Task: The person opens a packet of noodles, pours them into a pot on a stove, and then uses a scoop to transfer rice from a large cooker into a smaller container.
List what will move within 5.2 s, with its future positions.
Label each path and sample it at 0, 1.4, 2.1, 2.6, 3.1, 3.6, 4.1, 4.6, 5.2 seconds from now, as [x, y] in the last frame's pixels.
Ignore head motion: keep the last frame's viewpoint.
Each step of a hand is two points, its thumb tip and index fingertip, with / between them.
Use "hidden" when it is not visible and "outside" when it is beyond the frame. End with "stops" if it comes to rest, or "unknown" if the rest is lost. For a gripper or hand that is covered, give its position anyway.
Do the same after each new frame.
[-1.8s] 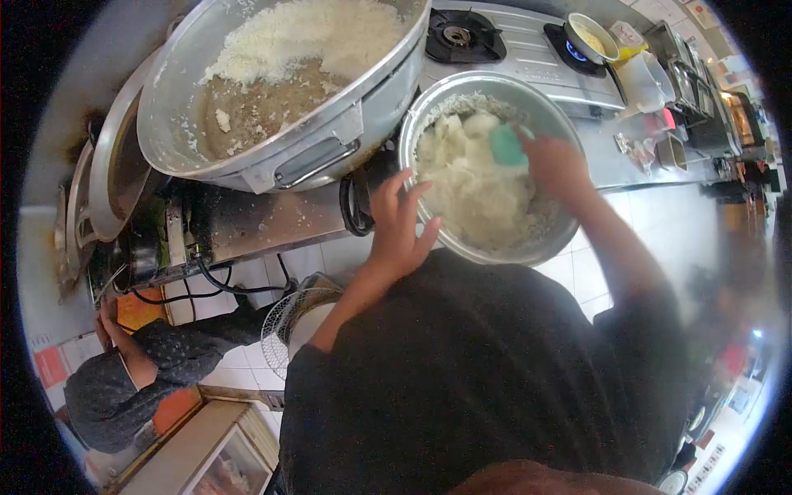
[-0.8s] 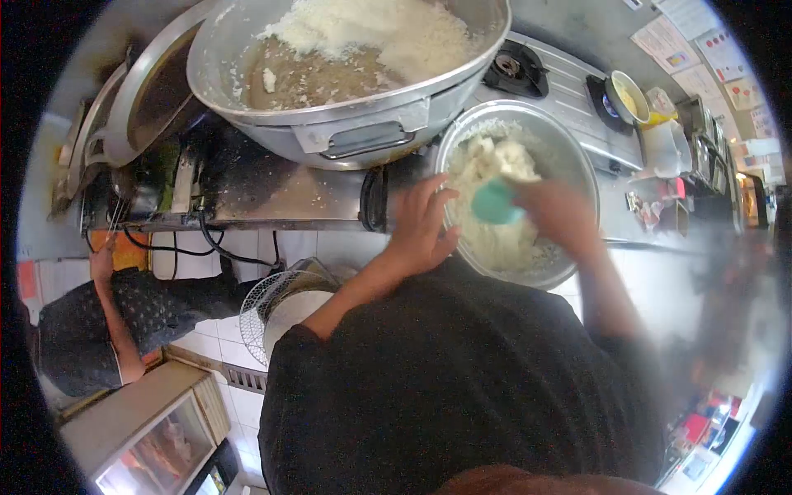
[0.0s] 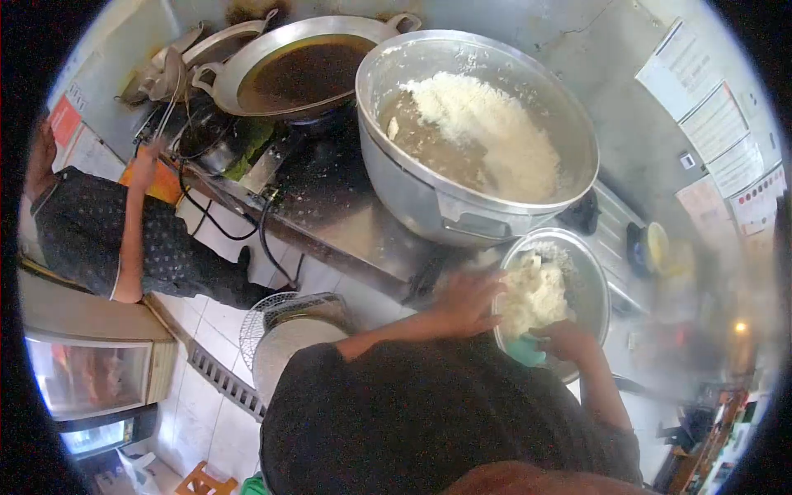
teal plastic rice scoop: [526, 350] [464, 86] [432, 122] [462, 127] [448, 191] [510, 134] [562, 233] [589, 310] [607, 330]
large metal rice cooker pot: [478, 124] [473, 122] [474, 127] [471, 131] [468, 138] [474, 123] [477, 114] stops
left hand: [500, 320]/[504, 288] [438, 230]/[372, 177] [441, 230]/[372, 178] [440, 234]/[374, 179] [441, 234]/[376, 178] [437, 231]/[373, 182] [257, 73]/[287, 67] [380, 425]/[366, 421] [368, 418]/[360, 415]
right hand: [540, 350]/[537, 335] [485, 92]/[486, 89] [455, 137]/[454, 131] [492, 136]/[486, 130] [475, 191]/[474, 187] [532, 158]/[538, 167] [635, 236]/[635, 225] [598, 334]/[606, 305] [615, 353]/[628, 328]

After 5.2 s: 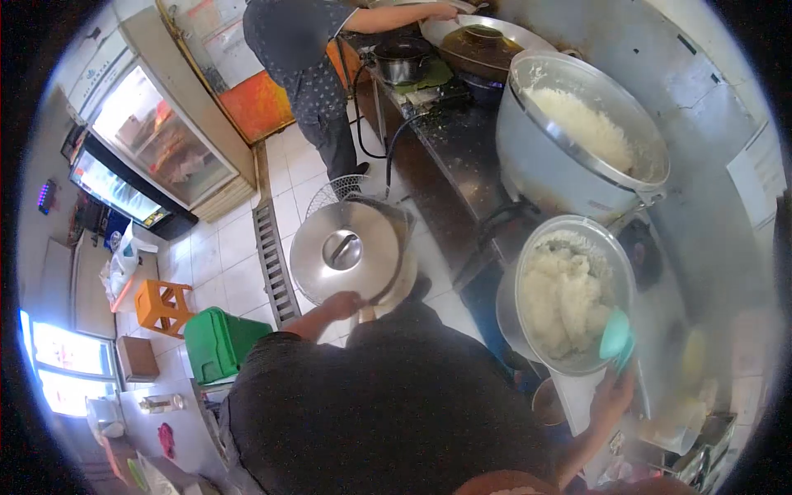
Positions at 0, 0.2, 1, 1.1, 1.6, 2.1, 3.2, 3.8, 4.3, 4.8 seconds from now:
teal plastic rice scoop: [616, 337] [628, 323] [584, 139] [575, 140] [560, 134] hidden [584, 96] [605, 280] [574, 268] [573, 275]
large metal rice cooker pot: [588, 124] [588, 124] [577, 133] [577, 133] [586, 128] [593, 123] [572, 136] stops
left hand: [365, 306]/[360, 303] [391, 282]/[387, 281] [505, 155]/[498, 111] [505, 158]/[498, 111] [504, 160]/[498, 116] [503, 154]/[498, 119] [478, 180]/[483, 151] [524, 250]/[536, 231] [536, 266]/[554, 245] [530, 263]/[547, 239]
right hand: [613, 370]/[636, 348] [628, 358]/[649, 337] [595, 159]/[597, 160] [588, 162]/[589, 160] [570, 149]/[574, 150] [548, 142]/[550, 142] [594, 102]/[593, 110] [617, 317]/[633, 293] [583, 299]/[590, 271] [590, 290]/[586, 268]

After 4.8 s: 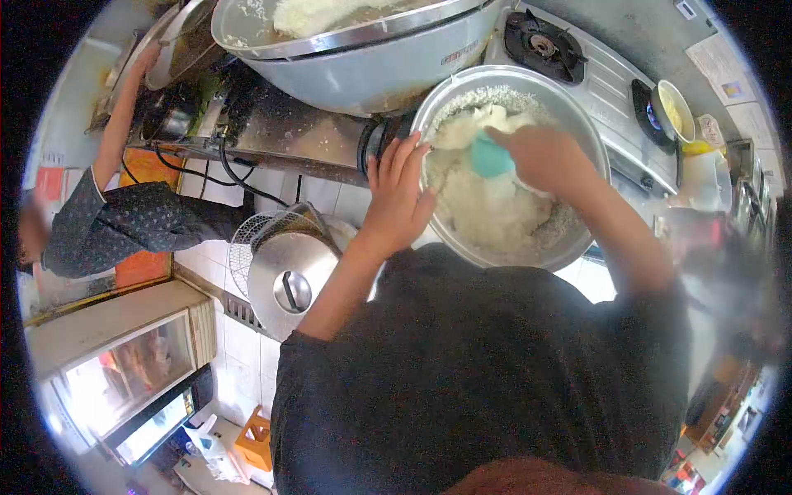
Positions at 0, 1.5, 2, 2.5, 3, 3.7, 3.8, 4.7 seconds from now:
teal plastic rice scoop: [490, 155] [526, 163] [547, 106] outside [363, 63] outside outside [532, 131]
left hand: [430, 193]/[425, 149] [440, 199]/[426, 150] [329, 155]/[325, 133] [290, 90]/[250, 70] [300, 99]/[263, 79] [302, 95]/[258, 73] [300, 95]/[258, 74] [389, 211]/[378, 185]
right hand: [524, 156]/[499, 132] [552, 159]/[531, 133] [581, 129]/[577, 90] outside [397, 43]/[408, 43] outside/[303, 2] outside [569, 169]/[569, 125]

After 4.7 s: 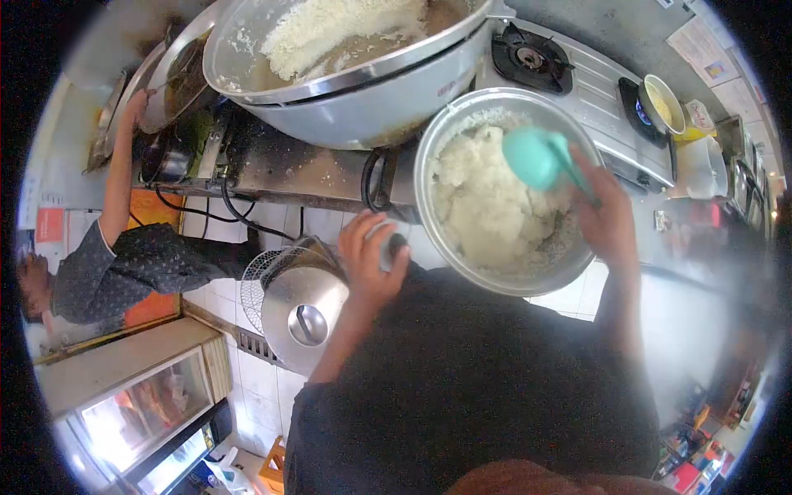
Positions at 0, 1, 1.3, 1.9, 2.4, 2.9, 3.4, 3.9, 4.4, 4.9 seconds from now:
teal plastic rice scoop: [535, 157] [512, 19] outside outside [319, 9] [315, 35] [319, 54] [343, 80] [327, 91] [303, 50]
large metal rice cooker pot: [346, 31] [346, 31] [346, 31] [342, 21] [338, 28] [348, 25] [366, 37] [365, 38] [354, 26] [342, 24]
left hand: [403, 248]/[390, 224] [306, 186]/[283, 162] [264, 131]/[234, 115] [270, 130]/[244, 107] [285, 136]/[243, 108] [303, 121]/[256, 96] [309, 128]/[269, 115] [334, 131]/[277, 117] [331, 129]/[274, 118] [318, 129]/[266, 118]
right hand: [572, 191]/[569, 148] [573, 33]/outside outside outside [339, 11]/outside [343, 40]/[344, 23] [346, 35]/[349, 34] [375, 70]/[379, 68] [340, 92]/[348, 89] [322, 69]/[328, 75]

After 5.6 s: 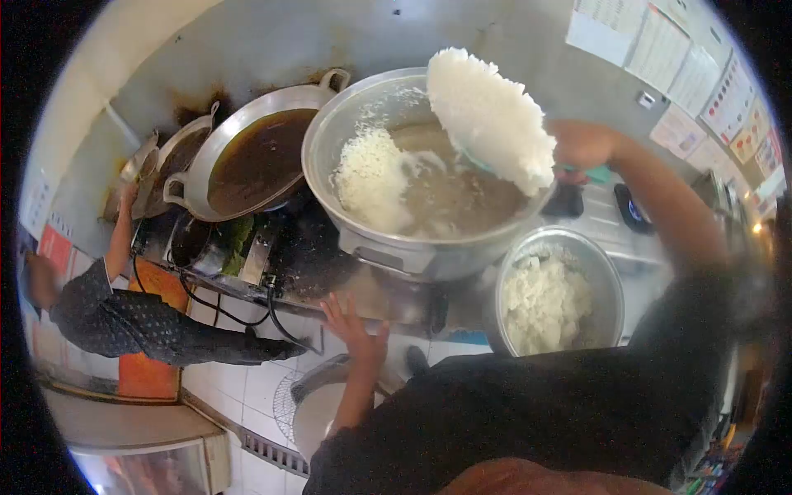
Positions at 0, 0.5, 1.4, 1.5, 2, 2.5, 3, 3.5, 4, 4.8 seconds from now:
teal plastic rice scoop: [495, 161] [578, 312] [597, 322] [585, 317] [592, 301] [565, 296] [574, 308] [581, 327] [568, 320] [580, 323]
left hand: [388, 319]/[349, 293] [490, 370]/[480, 345] [524, 368]/[504, 339] stops
right hand: [543, 170]/[555, 174] [601, 325]/[597, 292] [614, 317]/[606, 311] [600, 315]/[594, 310] [609, 300]/[599, 287] [579, 293]/[573, 277] [585, 303]/[580, 290] [589, 316]/[585, 309] [576, 316]/[570, 302] [580, 324]/[571, 302]

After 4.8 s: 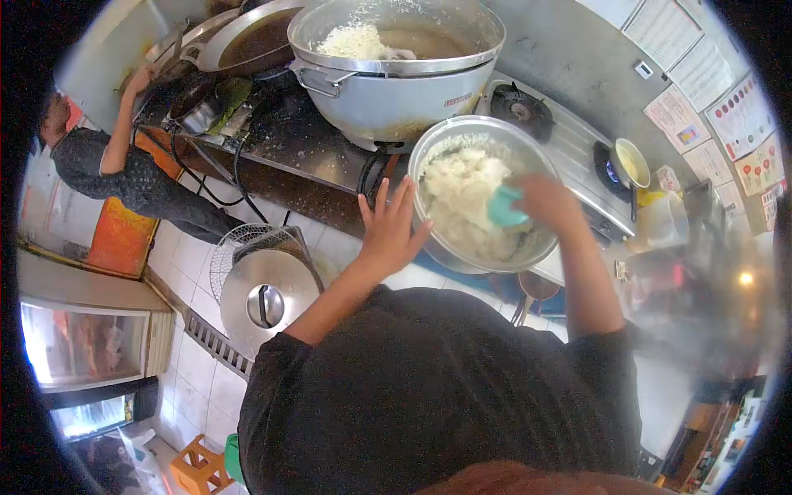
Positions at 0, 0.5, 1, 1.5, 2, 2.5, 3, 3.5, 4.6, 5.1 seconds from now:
teal plastic rice scoop: [506, 207] [485, 185] [472, 22] [402, 47] [359, 62] [350, 64] [365, 78] [357, 86] [501, 38] [512, 178]
large metal rice cooker pot: [396, 35] [396, 35] [396, 35] [378, 47] [376, 65] [381, 55] [382, 48] [390, 45] [392, 54] [392, 54]
left hand: [427, 224]/[408, 183] [413, 222]/[396, 185] [325, 150]/[317, 133] [330, 126]/[305, 91] [327, 124]/[313, 107] [325, 126]/[315, 101] [322, 117]/[313, 86] [326, 119]/[311, 86] [305, 124]/[293, 107] [342, 168]/[341, 147]
right hand: [505, 206]/[499, 181] [503, 204]/[501, 169] [490, 26]/[503, 15] [420, 46]/[418, 42] [381, 62]/[377, 50] [372, 68]/[367, 60] [386, 79]/[392, 81] [371, 92]/[372, 95] [488, 58]/[495, 65] [528, 204]/[533, 163]

